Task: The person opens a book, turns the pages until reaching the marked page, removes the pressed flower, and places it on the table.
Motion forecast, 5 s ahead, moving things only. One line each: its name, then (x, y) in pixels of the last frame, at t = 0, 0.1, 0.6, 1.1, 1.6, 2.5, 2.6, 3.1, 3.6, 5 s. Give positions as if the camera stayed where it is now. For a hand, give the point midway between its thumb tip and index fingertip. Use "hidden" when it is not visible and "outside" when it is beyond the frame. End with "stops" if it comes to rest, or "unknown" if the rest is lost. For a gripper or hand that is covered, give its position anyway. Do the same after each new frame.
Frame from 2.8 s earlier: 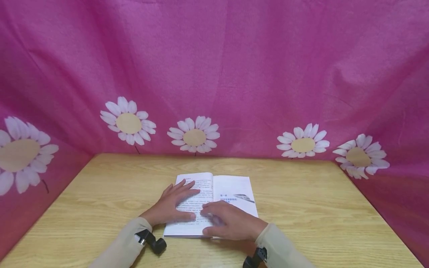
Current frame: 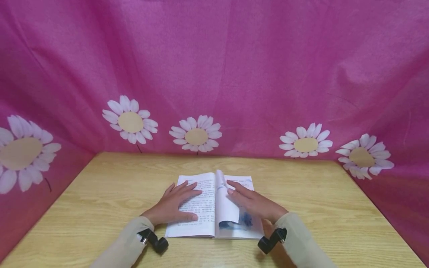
right hand: (230, 183) (229, 183) (230, 185) (235, 174) (218, 197) (208, 213) stops

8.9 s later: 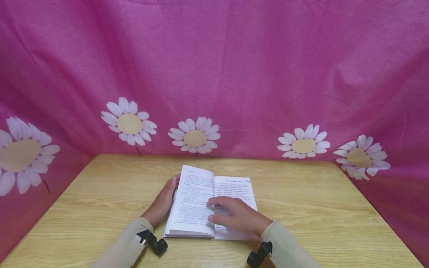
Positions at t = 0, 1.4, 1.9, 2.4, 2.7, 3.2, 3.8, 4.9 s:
left hand: (183, 173) (201, 197) unknown
right hand: (211, 208) (223, 197) (233, 198) (235, 199) (234, 198) (232, 193) (228, 183) (232, 177)

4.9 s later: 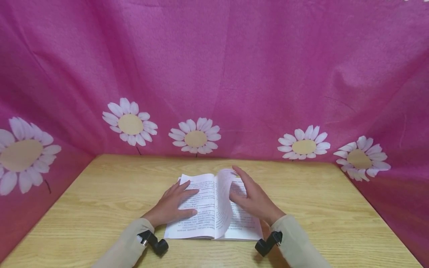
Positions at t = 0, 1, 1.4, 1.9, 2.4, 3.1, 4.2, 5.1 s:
left hand: (202, 197) (186, 175) (182, 172) (196, 183) (202, 197) unknown
right hand: (232, 178) (212, 206) (209, 211) (208, 214) (219, 199) (242, 189) (242, 191) (242, 171)

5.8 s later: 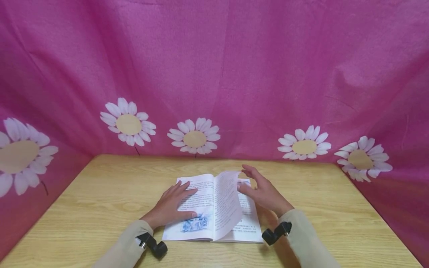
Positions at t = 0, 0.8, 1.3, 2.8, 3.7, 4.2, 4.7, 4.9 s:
right hand: (241, 174) (215, 202) (209, 209) (243, 189) (237, 189) (239, 178) (244, 172) (241, 173)

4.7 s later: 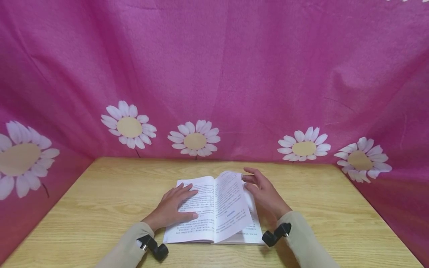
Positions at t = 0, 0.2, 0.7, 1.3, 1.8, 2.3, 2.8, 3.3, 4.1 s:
right hand: (244, 173) (241, 175) (240, 176) (217, 202) (208, 209) (203, 219) (221, 197) (243, 195) (241, 195)

